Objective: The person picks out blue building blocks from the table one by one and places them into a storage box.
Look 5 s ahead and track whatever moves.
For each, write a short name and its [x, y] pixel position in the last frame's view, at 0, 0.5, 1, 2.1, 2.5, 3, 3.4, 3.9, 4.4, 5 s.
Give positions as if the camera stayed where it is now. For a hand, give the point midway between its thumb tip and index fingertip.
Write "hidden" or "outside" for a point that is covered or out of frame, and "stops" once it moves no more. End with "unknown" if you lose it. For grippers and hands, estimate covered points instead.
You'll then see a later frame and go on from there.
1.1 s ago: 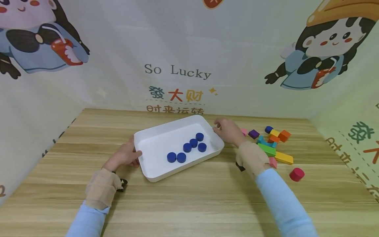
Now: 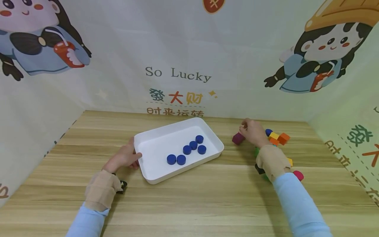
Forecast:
right hand: [233, 125] [242, 125] [249, 125] [258, 130] [256, 130] [256, 135] unknown

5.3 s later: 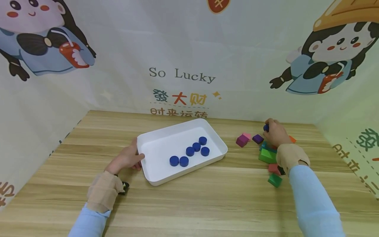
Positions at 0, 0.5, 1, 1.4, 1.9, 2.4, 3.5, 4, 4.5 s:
blue cylindrical block: [266, 128] [253, 123] [233, 120] [221, 122] [203, 125] [191, 130] [176, 146] [177, 149] hidden
right hand: [255, 127] [242, 122] [223, 121] [212, 123] [195, 124] [185, 129] [172, 144] [172, 147] unknown

